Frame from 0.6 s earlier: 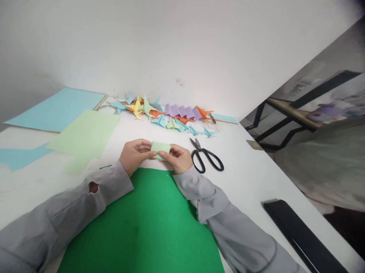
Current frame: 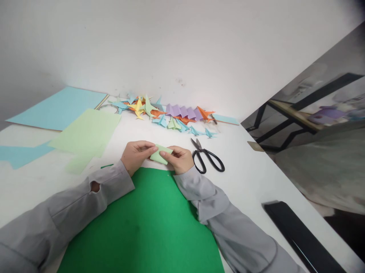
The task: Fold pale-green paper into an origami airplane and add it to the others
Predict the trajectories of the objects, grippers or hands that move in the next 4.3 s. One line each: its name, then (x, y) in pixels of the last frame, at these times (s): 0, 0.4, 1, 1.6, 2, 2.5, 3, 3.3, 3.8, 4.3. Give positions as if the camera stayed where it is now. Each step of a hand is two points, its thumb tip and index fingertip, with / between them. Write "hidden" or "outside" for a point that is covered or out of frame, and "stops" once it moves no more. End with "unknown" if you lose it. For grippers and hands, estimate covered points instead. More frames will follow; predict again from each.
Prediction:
small folded pale-green paper: (161, 155) (162, 155) (159, 160) (159, 159) (158, 159) (158, 159) (158, 162) (157, 164) (158, 162) (158, 161)
left hand: (160, 149)/(157, 149) (162, 152)/(159, 151) (162, 153)/(159, 152) (163, 153)/(159, 152) (163, 153)/(159, 153) (162, 153)/(159, 153) (162, 155)/(159, 155) (163, 157)/(159, 157) (162, 154)/(157, 154) (161, 152)/(152, 156)

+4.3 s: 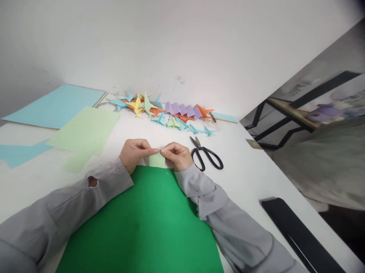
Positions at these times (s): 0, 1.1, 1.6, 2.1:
left hand: (160, 150)/(151, 154) (158, 143)/(151, 162) (166, 158)/(158, 164) (165, 155)/(147, 163)

